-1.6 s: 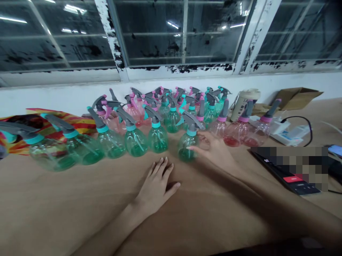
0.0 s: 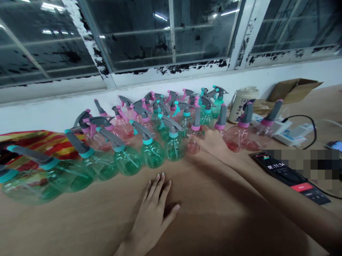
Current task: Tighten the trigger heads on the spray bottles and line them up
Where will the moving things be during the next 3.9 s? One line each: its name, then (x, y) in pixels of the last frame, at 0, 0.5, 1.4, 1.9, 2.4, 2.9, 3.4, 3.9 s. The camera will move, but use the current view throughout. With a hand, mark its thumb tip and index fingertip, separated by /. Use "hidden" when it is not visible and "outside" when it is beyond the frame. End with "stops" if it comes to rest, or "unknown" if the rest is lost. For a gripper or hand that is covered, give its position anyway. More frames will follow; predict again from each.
pink spray bottle with grey trigger head: (194, 136) (203, 152) (234, 207) (235, 205) (233, 185) (224, 169) stops
left hand: (177, 207)/(170, 183) (176, 203)/(171, 182) (237, 241)/(217, 187) (241, 241)/(219, 189) (198, 214)/(190, 177) (197, 212)/(190, 180) (197, 211)/(191, 181) (198, 210)/(191, 182)

